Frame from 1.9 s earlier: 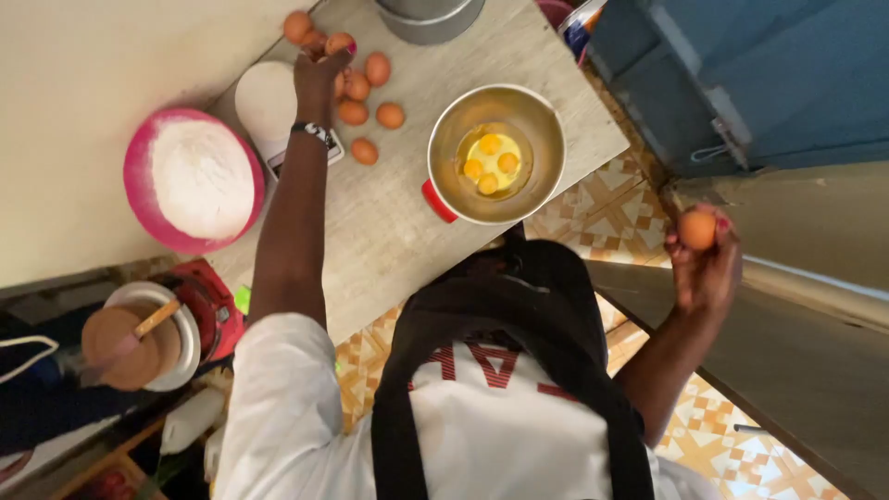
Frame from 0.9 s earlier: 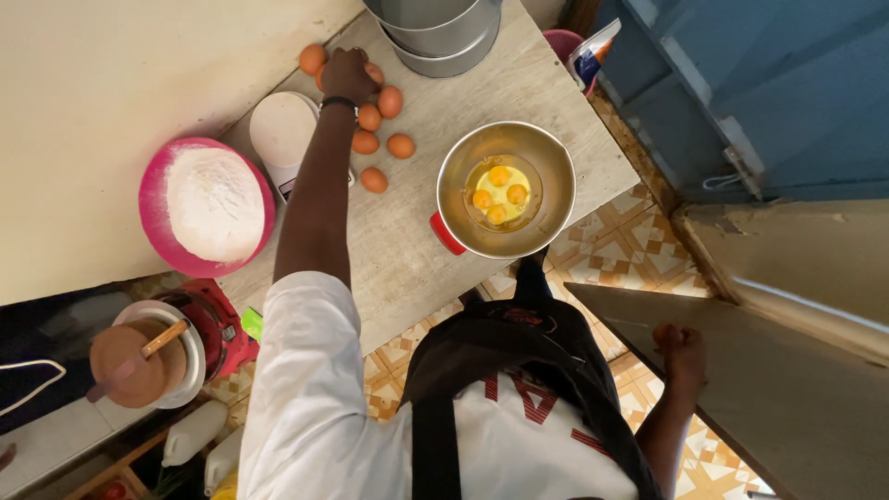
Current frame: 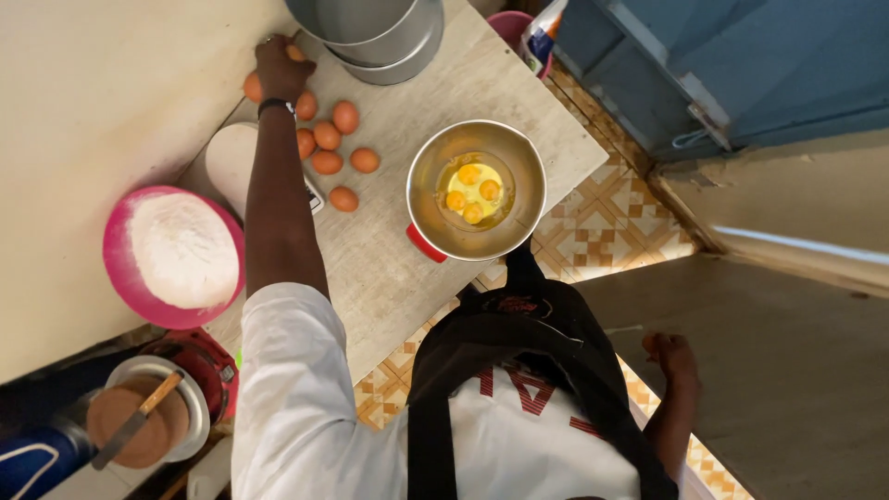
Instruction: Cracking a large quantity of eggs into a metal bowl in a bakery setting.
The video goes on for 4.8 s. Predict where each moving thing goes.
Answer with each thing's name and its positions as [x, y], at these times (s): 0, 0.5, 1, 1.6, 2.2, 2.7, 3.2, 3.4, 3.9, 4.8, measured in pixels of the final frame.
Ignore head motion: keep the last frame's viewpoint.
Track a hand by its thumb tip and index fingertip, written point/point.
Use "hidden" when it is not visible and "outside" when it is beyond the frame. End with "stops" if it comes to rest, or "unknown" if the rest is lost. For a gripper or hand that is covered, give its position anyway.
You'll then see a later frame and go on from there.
metal bowl with red handle: [476, 190] [476, 190] [476, 190] [484, 208] [493, 212] stops
brown egg: [653, 343] [659, 318] [672, 299] [566, 220] [580, 214] [544, 217] [503, 233] [501, 228] [499, 231] [494, 222]
brown egg: [294, 53] [300, 64] [313, 83] stops
grey wooden door: [771, 375] [839, 456] stops
left hand: [313, 64]/[293, 42] [324, 78]/[294, 55] [359, 178]/[351, 156] [451, 259]/[440, 239] [476, 274]/[462, 281] [505, 259]/[488, 212] [500, 250]/[495, 214] [505, 247]/[495, 209] [487, 245]/[495, 209] [501, 245]/[477, 206]
right hand: [662, 339]/[652, 344] [673, 311]/[665, 305] [690, 294]/[676, 300] [551, 229]/[569, 210] [562, 218]/[582, 201] [529, 229]/[555, 200] [513, 256]/[504, 207] [512, 248]/[505, 206] [541, 250]/[509, 216] [507, 232]/[499, 193]

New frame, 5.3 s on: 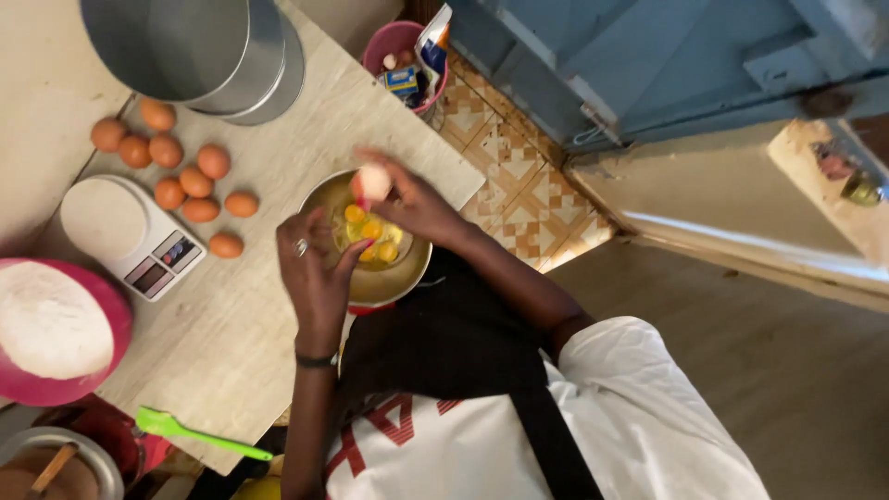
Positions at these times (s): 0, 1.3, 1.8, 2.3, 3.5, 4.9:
brown egg: [225, 246] [221, 246] [469, 219] [458, 233] [395, 235] [441, 219]
left hand: [368, 238]/[317, 207] [236, 246]/[212, 229] [280, 271]/[231, 240] [216, 338]/[176, 322] [287, 321]/[268, 292] [280, 313]/[272, 290]
right hand: [364, 210]/[363, 153] [462, 194]/[461, 176] [474, 222]/[477, 200] [449, 240]/[461, 218] [389, 244]/[401, 216] [429, 224]/[462, 205]

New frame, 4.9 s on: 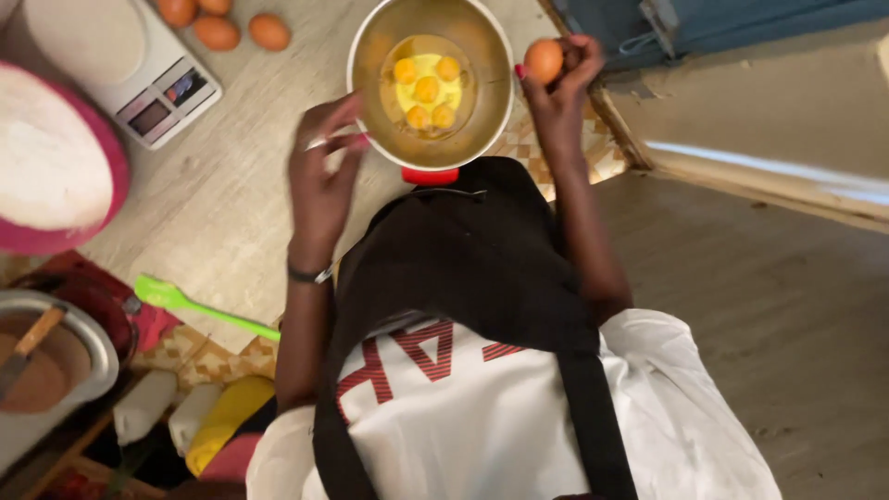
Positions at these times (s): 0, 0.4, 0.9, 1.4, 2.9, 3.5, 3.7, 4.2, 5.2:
brown egg: [543, 60] [421, 104] [418, 109] [411, 105] [414, 87] [408, 90] [405, 93] [414, 95] [428, 90]
left hand: [362, 135]/[358, 98] [417, 121]/[410, 76] [418, 128]/[407, 84] [412, 127]/[405, 80] [414, 114]/[402, 56] [416, 115]/[403, 63] [415, 116]/[402, 75] [417, 116]/[412, 72] [407, 125]/[417, 63]
right hand: [523, 67]/[573, 42] [438, 118]/[416, 74] [429, 128]/[411, 84] [424, 123]/[405, 79] [424, 107]/[419, 50] [415, 109]/[407, 62] [413, 110]/[403, 68] [417, 112]/[416, 71] [465, 108]/[437, 65]

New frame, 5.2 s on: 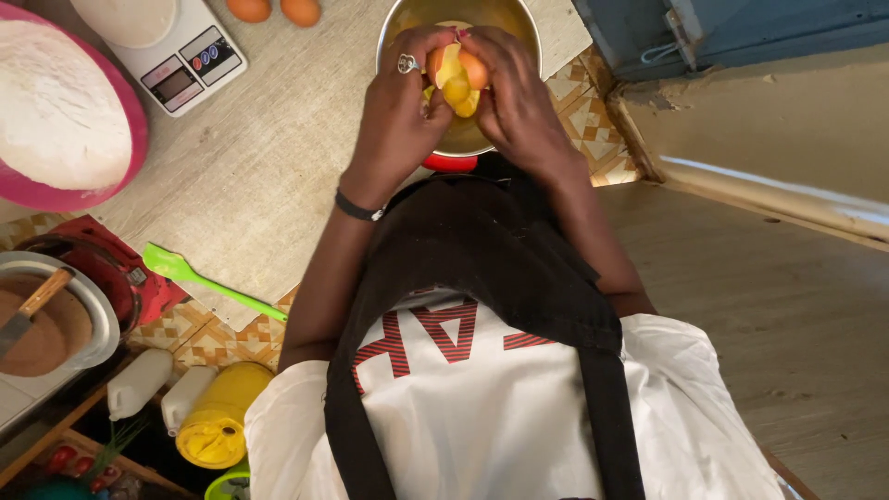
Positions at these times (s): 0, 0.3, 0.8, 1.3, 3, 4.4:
brown egg: [457, 67] [475, 69] [538, 30] [524, 34] hidden hidden
brown egg: [300, 10] [300, 10] [300, 10] [300, 10] [300, 10] [597, 10]
left hand: [432, 101]/[449, 36] [421, 90]/[459, 30] [412, 89]/[428, 23] [512, 61]/[522, 10] [142, 210]/[125, 195] outside
right hand: [491, 90]/[469, 40] [517, 84]/[484, 44] [539, 55]/[543, 5] [578, 29]/[539, 15] unknown

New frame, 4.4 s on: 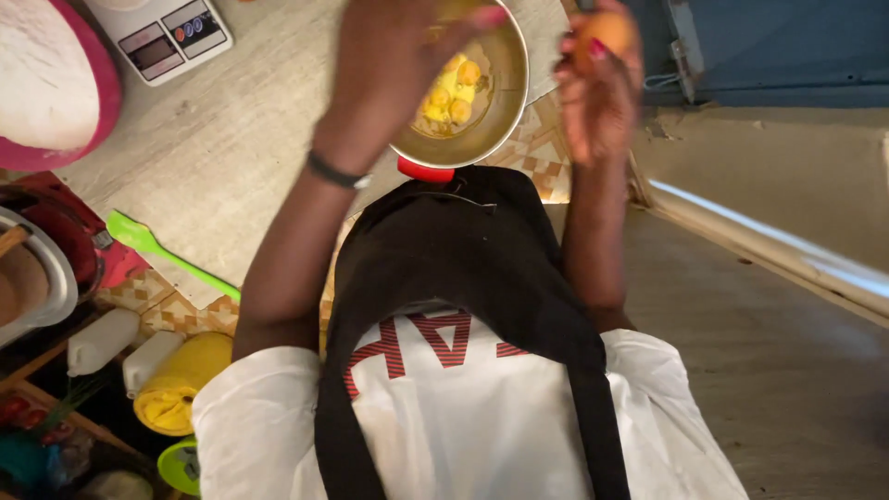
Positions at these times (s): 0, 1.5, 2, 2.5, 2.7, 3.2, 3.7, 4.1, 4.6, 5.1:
brown egg: [604, 37] [442, 87] [394, 88] [372, 105] [366, 114] [361, 118] [382, 118] [422, 118] [438, 123] hidden
left hand: [500, 23]/[454, 12] [432, 108]/[431, 59] [467, 107]/[473, 51] [456, 120]/[468, 65] [457, 124]/[468, 64] [450, 118]/[465, 65] [469, 109]/[489, 58] [431, 99]/[443, 40] [455, 111]/[452, 28] [262, 4]/outside
right hand: [599, 47]/[602, 6] [441, 120]/[436, 57] [437, 107]/[441, 63] [446, 119]/[454, 76] [442, 122]/[452, 74] [462, 134]/[455, 79] [481, 117]/[465, 89] [486, 91]/[457, 60] [490, 64]/[437, 63] outside

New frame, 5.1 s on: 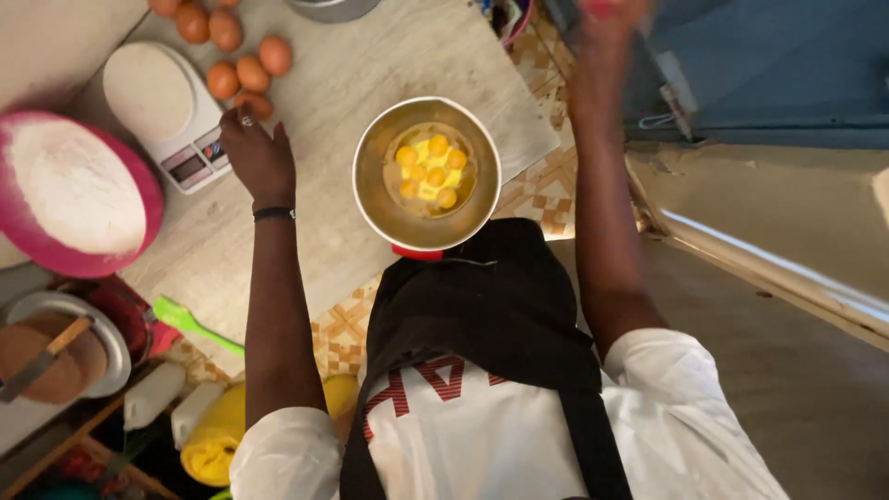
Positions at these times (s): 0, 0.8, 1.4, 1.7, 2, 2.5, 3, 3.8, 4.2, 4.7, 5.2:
brown egg: [254, 106] [398, 156] [532, 192] [520, 179] [516, 179] [413, 209] [409, 203] [411, 198] stops
left hand: [275, 126]/[244, 102] [422, 178]/[369, 127] [319, 219]/[279, 191] [315, 212]/[276, 184] [379, 231]/[369, 188] [402, 224]/[395, 190] [410, 217]/[395, 177] [415, 208]/[401, 167] [420, 201]/[405, 162] [419, 202]/[411, 168] [409, 203]/[408, 167]
right hand: [599, 17]/outside [515, 142]/[467, 121] [522, 193]/[543, 173] [507, 181]/[524, 164] [498, 188]/[526, 165] [436, 221]/[419, 179] [423, 216]/[409, 170] [426, 223]/[399, 182] [438, 218]/[406, 177] [439, 212]/[412, 171] [440, 214]/[414, 173]

